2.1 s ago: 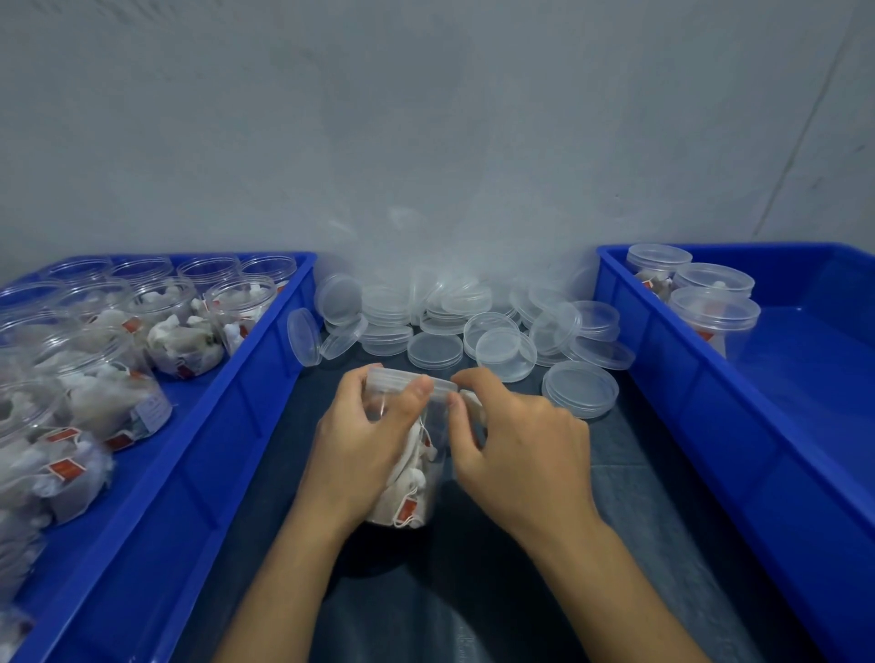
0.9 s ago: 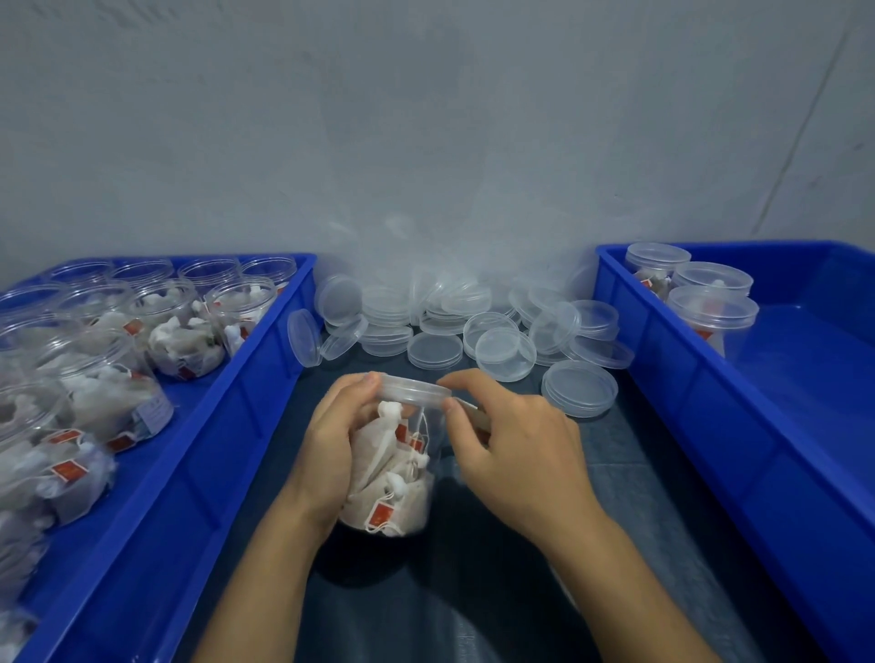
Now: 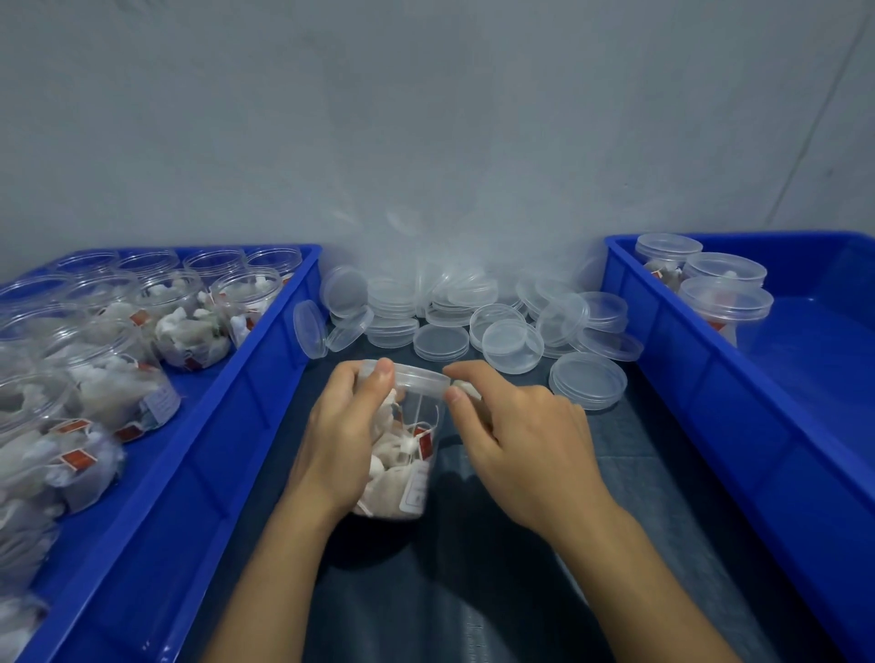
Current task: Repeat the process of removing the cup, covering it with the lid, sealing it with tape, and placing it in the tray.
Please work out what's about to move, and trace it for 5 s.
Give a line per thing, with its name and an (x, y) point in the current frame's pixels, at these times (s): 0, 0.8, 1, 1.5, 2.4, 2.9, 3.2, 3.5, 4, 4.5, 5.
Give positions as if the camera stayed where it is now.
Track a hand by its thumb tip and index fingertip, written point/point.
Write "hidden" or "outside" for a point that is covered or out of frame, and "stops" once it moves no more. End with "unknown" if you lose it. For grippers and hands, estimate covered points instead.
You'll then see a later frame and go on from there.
clear plastic jar of tea bags: (398, 442) (398, 440) (403, 441) (416, 434) (403, 427) (403, 427) (407, 431) (411, 436) stops
roll of clear tape: (481, 402) (486, 411) (488, 414) (495, 414) (494, 399) (496, 400) (495, 404) (496, 407) (497, 408) stops
left hand: (385, 358)/(398, 381) (357, 378)/(384, 368) (374, 377)/(387, 367) (459, 395)/(400, 349) (466, 392)/(378, 338) (468, 398)/(379, 338) (464, 400)/(390, 344) (463, 398)/(400, 354) (467, 403)/(400, 353) (469, 405)/(392, 335) (457, 407)/(397, 354)
right hand: (453, 393)/(448, 370) (445, 405)/(451, 365) (445, 400)/(448, 376) (469, 389)/(493, 412) (475, 389)/(509, 427) (476, 391)/(508, 423) (474, 391)/(505, 426) (474, 392)/(501, 426) (475, 397)/(501, 427) (478, 398)/(500, 428) (471, 401)/(500, 425)

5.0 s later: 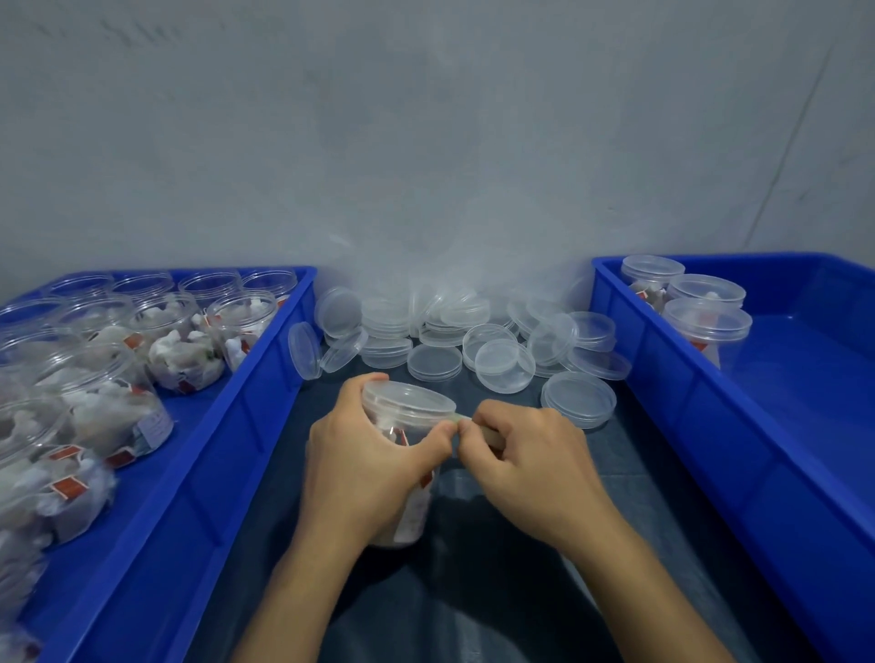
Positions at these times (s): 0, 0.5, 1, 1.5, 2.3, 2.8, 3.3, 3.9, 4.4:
clear plastic jar of tea bags: (402, 462) (382, 470) (423, 461) (432, 463) (431, 467) (434, 467) (440, 465) (578, 363) outside
roll of clear tape: (488, 436) (542, 390) (486, 443) (497, 452) stops
left hand: (452, 430)/(393, 377) (363, 396)/(445, 414) (439, 407)/(420, 385) (429, 395)/(422, 383) (421, 396)/(424, 385) (419, 400)/(423, 386) (417, 403)/(394, 392) (508, 434)/(494, 373) (791, 309)/(857, 248)
right hand: (466, 423)/(494, 446) (572, 371)/(588, 415) (463, 480)/(476, 488) (441, 415)/(448, 363) (458, 406)/(446, 379) (462, 400)/(447, 380) (466, 405)/(461, 389) (521, 301)/(555, 276) (747, 215)/(786, 178)

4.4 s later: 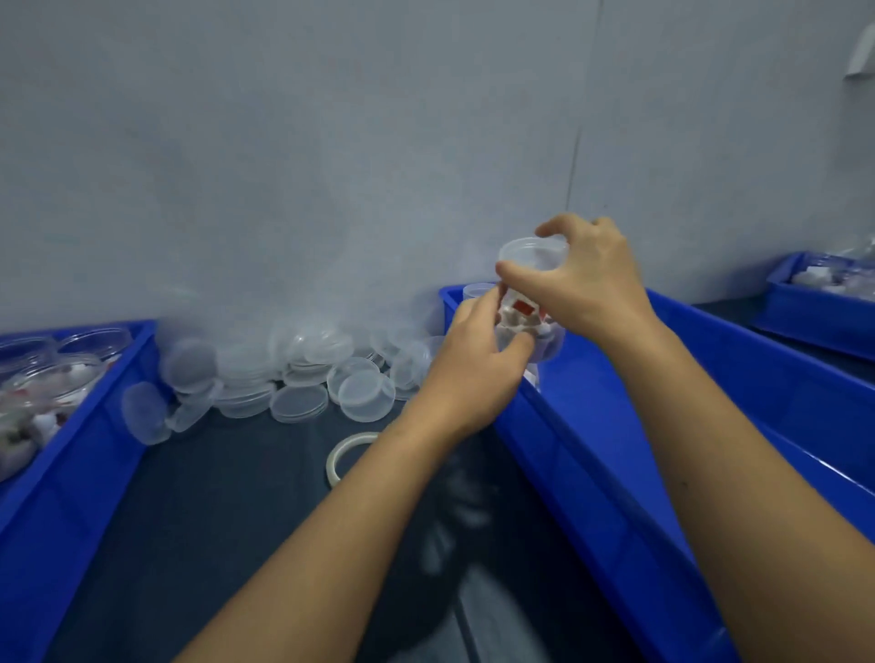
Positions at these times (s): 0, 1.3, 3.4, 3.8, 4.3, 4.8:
clear plastic jar of tea bags: (530, 298) (544, 378) hidden (520, 372) stops
clear plastic jar of tea bags: (62, 401) (62, 401) (13, 420) (209, 373) (255, 439) (259, 438)
left hand: (533, 329)/(552, 287) (533, 392)/(530, 383) (159, 492)/(96, 463) (198, 487)/(134, 461) (274, 504)/(213, 423) (286, 462)/(238, 420)
right hand: (506, 261)/(535, 230) (518, 355)/(540, 329) (20, 374)/outside (225, 333)/(182, 346) (250, 459)/(234, 469) (279, 434)/(253, 398)

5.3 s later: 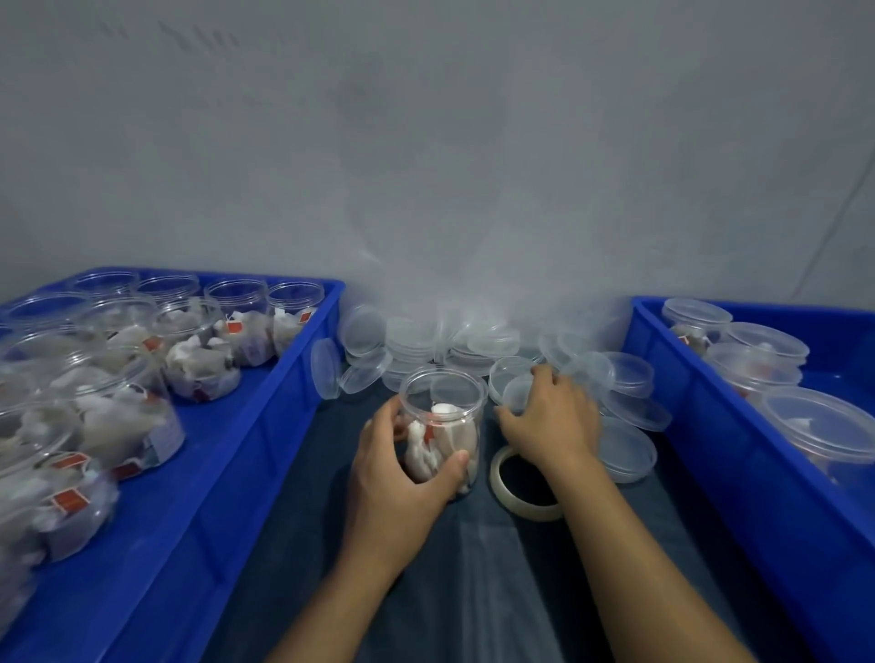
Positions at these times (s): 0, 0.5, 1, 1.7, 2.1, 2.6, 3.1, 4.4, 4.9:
clear plastic jar of tea bags: (442, 432) (444, 430) (433, 431) (437, 451) (438, 455) (459, 448) (461, 451) (456, 451) (449, 445)
round clear plastic lid: (526, 394) (520, 338) (443, 360) (448, 397) (444, 396) (479, 405) (484, 411) (478, 408) (464, 397)
left hand: (464, 461)/(415, 395) (466, 463)/(416, 394) (460, 443)/(390, 377) (458, 456)/(407, 381) (450, 449)/(410, 386) (498, 474)/(444, 381) (504, 484)/(452, 388) (490, 480)/(440, 386) (483, 476)/(423, 379)
right hand: (499, 405)/(538, 380) (495, 339)/(510, 327) (439, 375)/(470, 357) (454, 403)/(440, 383) (458, 410)/(438, 388) (491, 442)/(443, 376) (457, 368)/(488, 417) (473, 451)/(436, 370) (443, 414)/(439, 368)

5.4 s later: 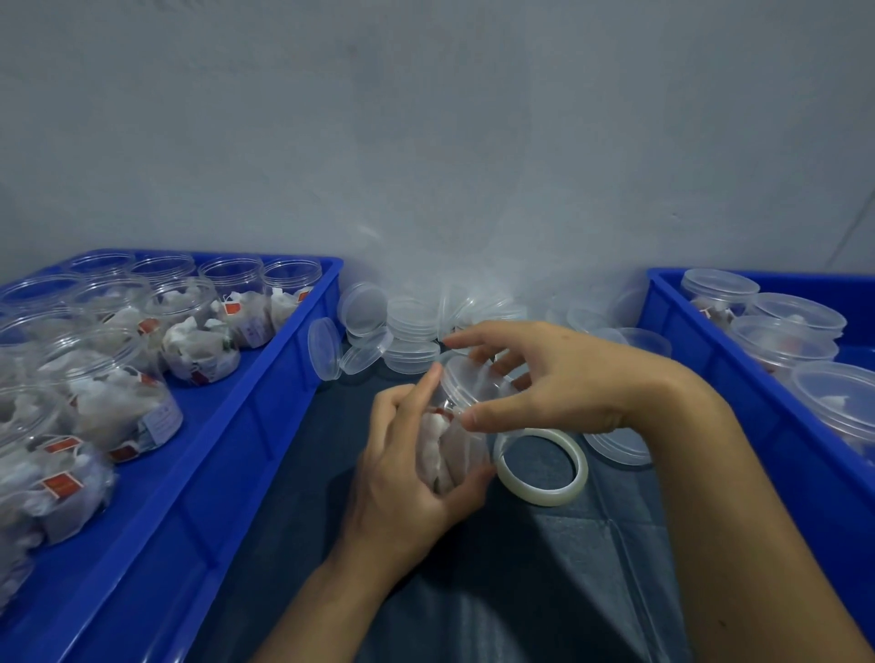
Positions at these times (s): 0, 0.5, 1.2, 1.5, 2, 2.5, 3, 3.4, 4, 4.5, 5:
roll of clear tape: (540, 465) (540, 465) (540, 465) (540, 465) (554, 412) (534, 407) (523, 414) (525, 411) (544, 442) (545, 467) (560, 472)
clear plastic jar of tea bags: (451, 429) (448, 427) (440, 426) (434, 428) (424, 435) (422, 433) (422, 433) (422, 433) (422, 433) (427, 434) (450, 436)
round clear plastic lid: (474, 381) (462, 377) (448, 376) (440, 375) (425, 392) (422, 388) (422, 388) (422, 388) (422, 388) (423, 390) (463, 394)
left hand: (493, 459)/(436, 363) (483, 461)/(420, 357) (461, 430)/(402, 358) (454, 426)/(393, 361) (451, 424)/(380, 342) (483, 435)/(474, 391) (455, 420)/(453, 408) (456, 418)/(456, 422) (491, 451)/(482, 455) (472, 437)/(447, 380) (499, 456)/(411, 345)
right hand: (459, 423)/(437, 341) (430, 387)/(444, 320) (554, 422)/(531, 374) (528, 489)/(533, 488) (527, 450)/(533, 454) (516, 455)/(516, 455) (509, 461)/(507, 460) (512, 458)/(512, 453) (524, 449)/(536, 380) (520, 451)/(522, 447) (524, 450)/(527, 453)

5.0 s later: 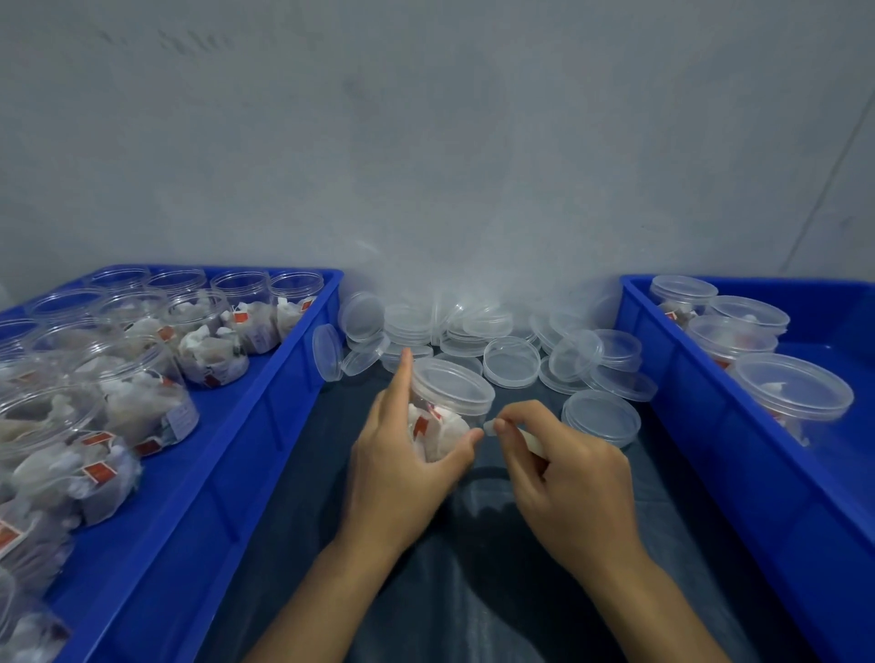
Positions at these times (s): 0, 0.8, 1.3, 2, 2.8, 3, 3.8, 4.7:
clear plastic jar of tea bags: (442, 420) (449, 428) (454, 433) (455, 439) (448, 459) (449, 461) (444, 458) (452, 473)
round clear plastic lid: (453, 384) (466, 394) (472, 399) (472, 403) (462, 401) (464, 403) (452, 399) (467, 410)
left hand: (484, 436)/(407, 342) (494, 439)/(421, 345) (505, 456)/(437, 349) (483, 418)/(444, 357) (459, 398)/(439, 374) (459, 397)/(439, 378) (461, 401)/(435, 398) (452, 402)/(444, 413)
right hand: (504, 428)/(508, 432) (499, 434)/(506, 436) (500, 440)/(516, 441) (491, 438)/(517, 451) (518, 427)/(518, 410) (518, 426)/(518, 415) (517, 427)/(491, 399) (509, 433)/(485, 402)

